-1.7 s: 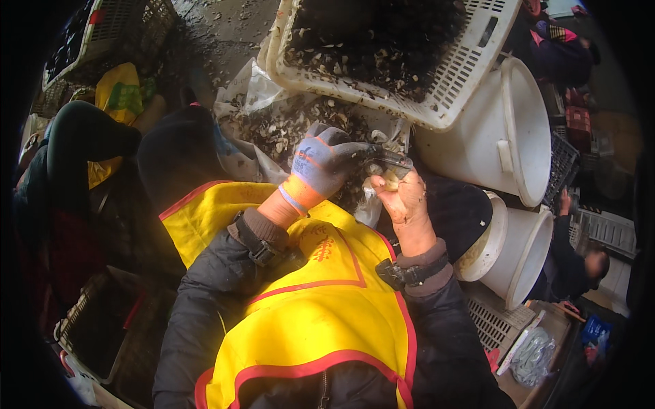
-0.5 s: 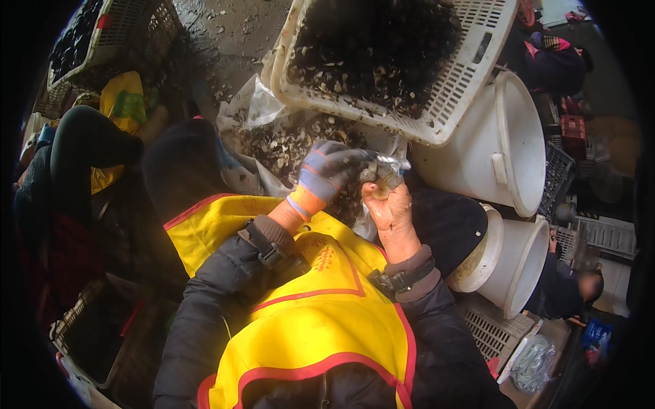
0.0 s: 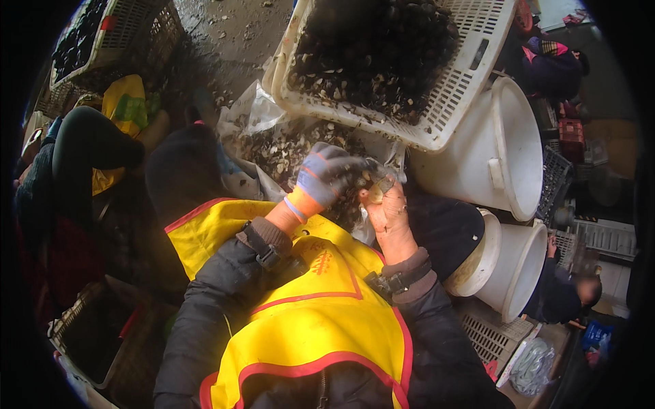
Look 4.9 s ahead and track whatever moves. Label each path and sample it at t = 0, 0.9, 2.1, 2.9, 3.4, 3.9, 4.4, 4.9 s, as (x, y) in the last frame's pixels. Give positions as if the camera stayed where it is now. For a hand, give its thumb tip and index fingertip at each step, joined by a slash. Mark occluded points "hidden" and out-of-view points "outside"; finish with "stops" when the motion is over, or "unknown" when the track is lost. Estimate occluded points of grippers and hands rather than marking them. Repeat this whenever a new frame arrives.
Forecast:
metal peeling knife: (383, 170) (357, 148) (338, 133) (325, 107) (358, 148) (343, 141) (380, 171) (350, 139)
handful of peeled water chestnuts: (375, 193) (376, 191) (396, 148) hidden hidden (396, 189) stops
water chestnut: (377, 176) (373, 161) hidden hidden hidden hidden hidden hidden
water chestnut: hidden hidden hidden (355, 96) (359, 174) (378, 173) (379, 176) (381, 168)
left hand: (344, 170)/(354, 155) (341, 165)/(348, 148) (319, 151)/(321, 140) (323, 130)/(322, 118) (346, 164)/(350, 152) (327, 154)/(329, 140) (348, 173)/(358, 162) (329, 155)/(336, 143)
right hand: (383, 173)/(378, 164) (381, 167)/(375, 159) (402, 110)/(391, 117) (359, 102)/(356, 90) (345, 183)/(347, 166) (375, 183)/(373, 172) (366, 186)/(369, 169) (372, 182)/(379, 159)

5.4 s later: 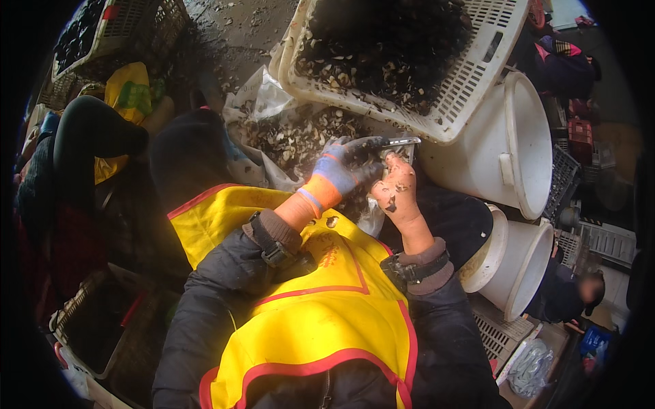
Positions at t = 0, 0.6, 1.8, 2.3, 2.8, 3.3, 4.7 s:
metal peeling knife: (395, 142) (377, 139) (347, 118) (350, 112) (329, 94) (359, 127) (388, 157)
handful of peeled water chestnuts: (412, 173) (417, 169) hidden hidden hidden (373, 172) (409, 179)
water chestnut: (381, 166) (408, 154) hidden hidden hidden hidden hidden
water chestnut: hidden hidden hidden hidden (366, 84) (364, 162) (391, 162)
left hand: (375, 164)/(376, 141) (342, 150)/(349, 135) (324, 138)/(326, 127) (325, 140)/(331, 120) (320, 117)/(328, 111) (352, 154)/(348, 139) (348, 161)/(362, 148)
right hand: (369, 177)/(374, 162) (393, 161)/(398, 149) (393, 112)/(394, 103) (361, 58)/(364, 49) (360, 94)/(360, 80) (354, 174)/(356, 155) (382, 177)/(383, 156)

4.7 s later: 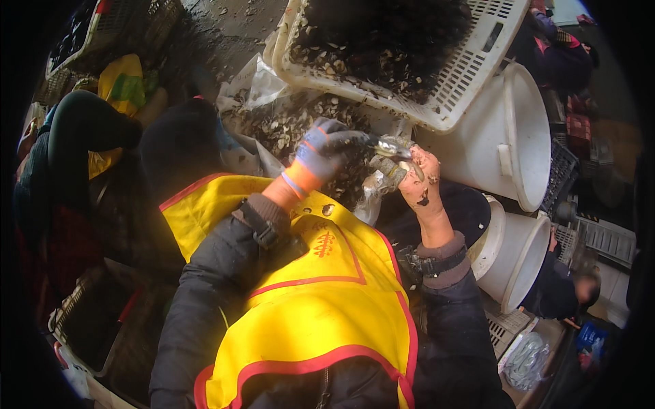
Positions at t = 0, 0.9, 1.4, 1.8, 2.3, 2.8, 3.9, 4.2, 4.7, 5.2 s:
metal peeling knife: (385, 145) (380, 130) (377, 134) (362, 127) (375, 139) (390, 151) (366, 123) (376, 133) stops
handful of peeled water chestnuts: (406, 167) (413, 161) (416, 154) (405, 164) (407, 161) hidden (387, 176) stops
water chestnut: (388, 149) (401, 145) (408, 135) (396, 148) (399, 142) (385, 151) (382, 141) (376, 144) stops
left hand: (344, 148)/(358, 136) (346, 141)/(352, 127) (345, 147)/(353, 132) (336, 141)/(340, 123) (339, 150)/(350, 133) (349, 153)/(362, 141) (350, 140)/(357, 125) (343, 141)/(350, 125) (346, 143)/(358, 129) (342, 144)/(354, 131)
right hand: (378, 165)/(380, 144) (386, 156)/(391, 143) (407, 150)/(412, 144) (383, 155)/(385, 146) (393, 152)/(400, 144) (372, 160)/(374, 144) (394, 145)/(384, 134) (391, 147)/(391, 137) (395, 149)/(387, 138) (392, 148)/(386, 136)

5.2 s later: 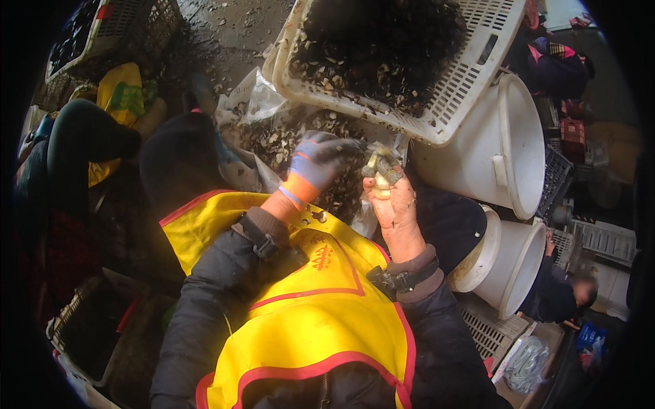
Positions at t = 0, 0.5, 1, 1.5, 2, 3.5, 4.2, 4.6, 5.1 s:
metal peeling knife: (370, 150) (373, 153) (367, 149) (368, 148) (363, 146) (343, 109) (363, 137) (385, 167) (387, 167)
handful of peeled water chestnuts: (382, 189) (383, 189) (387, 189) (380, 187) (375, 191) (367, 147) (400, 176) hidden hidden
water chestnut: hidden hidden hidden hidden hidden (351, 136) (386, 161) (386, 169) (389, 161)
left hand: (341, 159)/(352, 146) (342, 158)/(352, 142) (341, 154)/(351, 139) (345, 159)/(353, 148) (346, 158)/(352, 145) (333, 129)/(336, 121) (339, 149)/(341, 136) (346, 161)/(355, 150) (351, 167)/(366, 158)
right hand: (389, 163)/(383, 150) (384, 170)/(383, 154) (393, 164)/(387, 154) (381, 164)/(383, 154) (380, 167)/(377, 154) (344, 148)/(344, 123) (373, 171)/(380, 158) (377, 181)/(378, 170) (375, 182)/(378, 159)

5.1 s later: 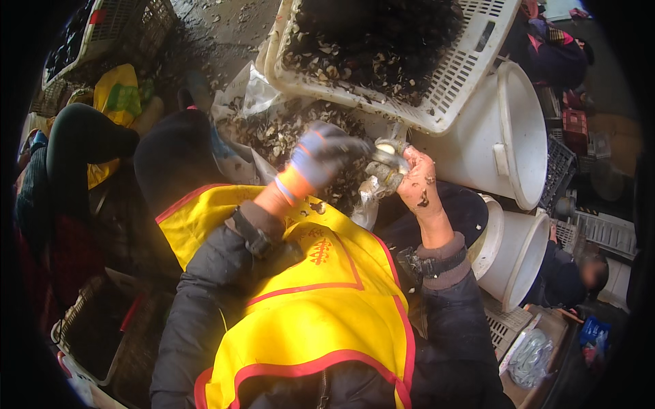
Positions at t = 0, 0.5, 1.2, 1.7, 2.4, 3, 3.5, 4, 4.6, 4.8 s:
metal peeling knife: (384, 156) (386, 139) (372, 138) (368, 147) (382, 146) (390, 164) (383, 153) (357, 127) (379, 145) (366, 132)
handful of peeled water chestnuts: hidden hidden (411, 160) (400, 168) hidden hidden (391, 186) (380, 183) (378, 179) (380, 176)
water chestnut: (385, 150) (373, 160) (402, 140) (392, 154) (383, 152) (382, 150) (387, 170) (377, 149) (369, 154) (374, 146)
left hand: (347, 158)/(362, 148) (365, 159)/(367, 139) (339, 148)/(347, 134) (330, 155)/(343, 141) (345, 152)/(354, 140) (344, 161)/(360, 151) (343, 156)/(357, 142) (341, 145)/(352, 128) (342, 149)/(355, 135) (338, 147)/(349, 131)
right hand: (371, 172)/(374, 149) (358, 173)/(367, 155) (388, 153)/(398, 142) (378, 163)/(386, 153) (372, 166)/(375, 146) (367, 166)/(375, 147) (400, 148)/(386, 138) (389, 151)/(377, 138) (387, 148)/(379, 140) (391, 149)/(387, 140)

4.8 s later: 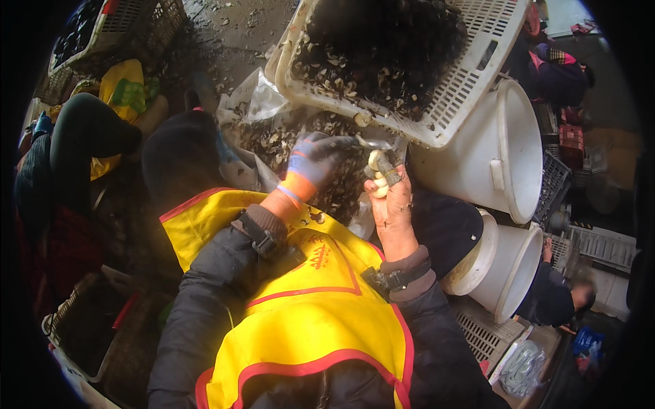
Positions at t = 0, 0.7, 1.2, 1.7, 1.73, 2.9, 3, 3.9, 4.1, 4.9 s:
metal peeling knife: (369, 144) (357, 141) (367, 151) (384, 164) (376, 155) (362, 146) (378, 161) (330, 106) (349, 154) (308, 83)
water chestnut: (376, 158) (375, 161) (370, 163) (374, 172) (371, 166) (368, 162) (373, 169) hidden hidden hidden
left hand: (342, 158)/(352, 143) (346, 153)/(353, 141) (343, 160)/(350, 143) (349, 166)/(363, 157) (344, 161)/(355, 149) (337, 158)/(345, 142) (341, 162)/(354, 149) (306, 136)/(309, 124) (323, 158)/(326, 149) (296, 114)/(297, 104)
right hand: (393, 162)/(389, 153) (383, 166)/(377, 157) (382, 165)/(378, 159) (391, 168)/(385, 157) (390, 168)/(384, 157) (375, 170)/(375, 159) (377, 174)/(377, 161) (494, 234)/(498, 225) (492, 256)/(496, 248) (334, 91)/(346, 91)

